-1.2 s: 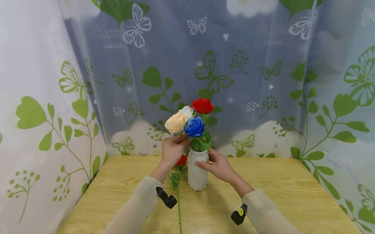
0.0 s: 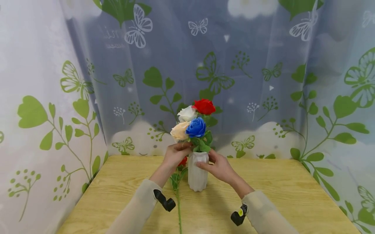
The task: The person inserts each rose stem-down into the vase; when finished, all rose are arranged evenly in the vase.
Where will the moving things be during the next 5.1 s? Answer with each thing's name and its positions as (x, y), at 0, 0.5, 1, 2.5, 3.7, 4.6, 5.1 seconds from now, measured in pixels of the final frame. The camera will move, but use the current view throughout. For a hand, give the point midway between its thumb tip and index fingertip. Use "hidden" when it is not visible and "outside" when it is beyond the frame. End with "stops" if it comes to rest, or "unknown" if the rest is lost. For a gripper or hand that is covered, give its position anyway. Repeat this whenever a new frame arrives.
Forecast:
red rose: (183, 162) (183, 162) (183, 162) (169, 162) (150, 133) (110, 122) (96, 123)
left hand: (193, 145) (184, 149) (177, 166) (174, 185) (164, 154) (147, 131) (143, 128)

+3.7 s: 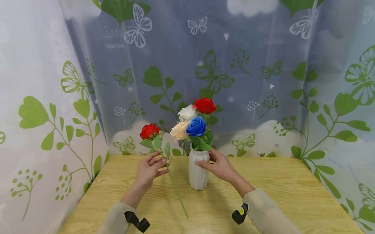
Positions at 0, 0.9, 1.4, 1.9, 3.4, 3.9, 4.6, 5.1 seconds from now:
red rose: (150, 133) (110, 121) (96, 123) (117, 112) (159, 108) (173, 113) stops
left hand: (164, 154) (148, 131) (143, 128) (162, 127) (185, 134) (192, 141) (184, 130) (186, 128)

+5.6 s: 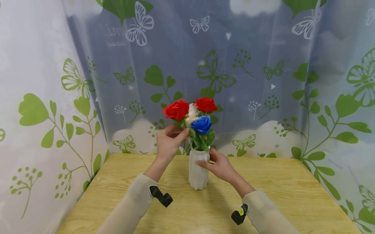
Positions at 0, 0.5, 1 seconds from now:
red rose: (176, 111) (177, 111) (182, 121)
left hand: (188, 129) (189, 127) (190, 140)

